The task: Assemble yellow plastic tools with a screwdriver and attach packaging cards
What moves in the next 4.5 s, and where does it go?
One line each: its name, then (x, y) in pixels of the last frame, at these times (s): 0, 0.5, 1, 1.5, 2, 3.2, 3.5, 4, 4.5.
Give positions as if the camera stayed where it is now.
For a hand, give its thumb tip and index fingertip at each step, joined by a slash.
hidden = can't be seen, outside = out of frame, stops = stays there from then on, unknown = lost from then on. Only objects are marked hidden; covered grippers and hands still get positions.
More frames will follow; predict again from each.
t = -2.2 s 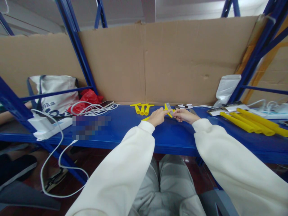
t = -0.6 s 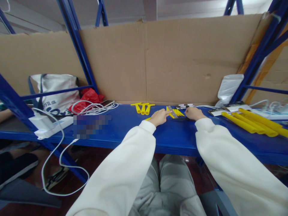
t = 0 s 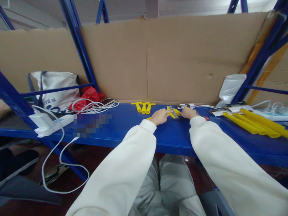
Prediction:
yellow plastic clamp plate: (178, 112) (181, 109) (182, 104) (173, 109) stops
left hand: (168, 114)/(172, 111) (168, 114)/(171, 110) (168, 115)/(170, 108) (167, 115)/(167, 106) (168, 116)/(168, 106) (167, 113)/(170, 112) (167, 114)/(170, 112) (167, 113)/(169, 112) (168, 113)/(171, 110)
right hand: (180, 113)/(182, 113) (185, 110)/(185, 110) (182, 99)/(182, 102) (172, 106)/(176, 109) (168, 107)/(174, 111) (171, 110)/(174, 111) stops

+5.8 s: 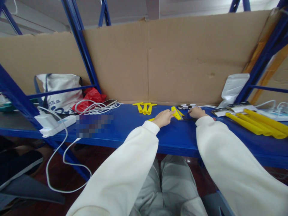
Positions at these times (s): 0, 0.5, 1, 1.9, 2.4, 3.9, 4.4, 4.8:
left hand: (172, 116)/(175, 113) (172, 117)/(175, 115) (173, 117)/(176, 115) (173, 117)/(176, 116) (172, 114)/(175, 111) (167, 114)/(172, 108) (169, 119)/(172, 118) (169, 119)/(172, 118)

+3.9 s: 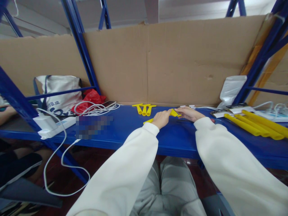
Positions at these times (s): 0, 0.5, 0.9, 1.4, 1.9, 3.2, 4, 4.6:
yellow T-shaped scraper: (172, 113) (171, 119) (171, 119) (171, 119) (171, 109) (164, 122) stops
left hand: (166, 116)/(171, 110) (168, 120)/(171, 119) (168, 121)/(171, 119) (168, 121)/(172, 119) (173, 111)/(174, 113) (171, 115)/(172, 114) stops

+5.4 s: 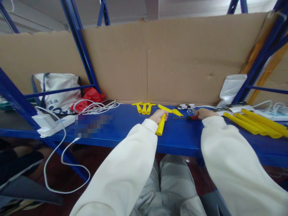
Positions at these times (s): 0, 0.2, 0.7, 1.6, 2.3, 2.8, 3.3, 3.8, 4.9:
red and black screwdriver: hidden hidden (180, 112) (191, 99) (191, 99) (190, 100) (189, 98) stops

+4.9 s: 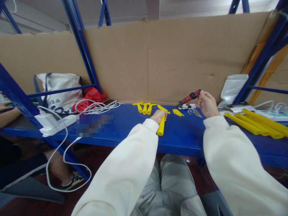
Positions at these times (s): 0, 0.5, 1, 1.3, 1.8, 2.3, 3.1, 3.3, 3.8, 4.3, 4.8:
right hand: (198, 89)/(202, 95) (199, 89)/(200, 95) (199, 90)/(202, 96) (197, 90)/(200, 95) (200, 89)/(200, 95) (198, 91)/(202, 96) (198, 90)/(201, 96) (198, 90)/(201, 97) (196, 90)/(196, 93) (196, 91)/(199, 97) (198, 90)/(203, 97)

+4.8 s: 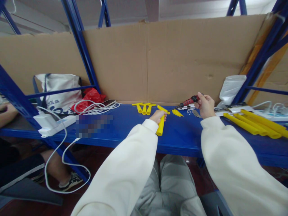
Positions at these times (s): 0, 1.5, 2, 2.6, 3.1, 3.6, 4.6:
yellow T-shaped scraper: (162, 122) (163, 117) (167, 114) (170, 113) stops
red and black screwdriver: (189, 101) (180, 118) stops
left hand: (166, 114)/(168, 112) (165, 116)/(169, 109) (167, 116)/(172, 111) (168, 117)/(173, 111) stops
right hand: (197, 91)/(202, 97) (184, 116)/(187, 119) (194, 114)/(191, 110) (190, 114)/(186, 112) (188, 115)/(187, 115) unknown

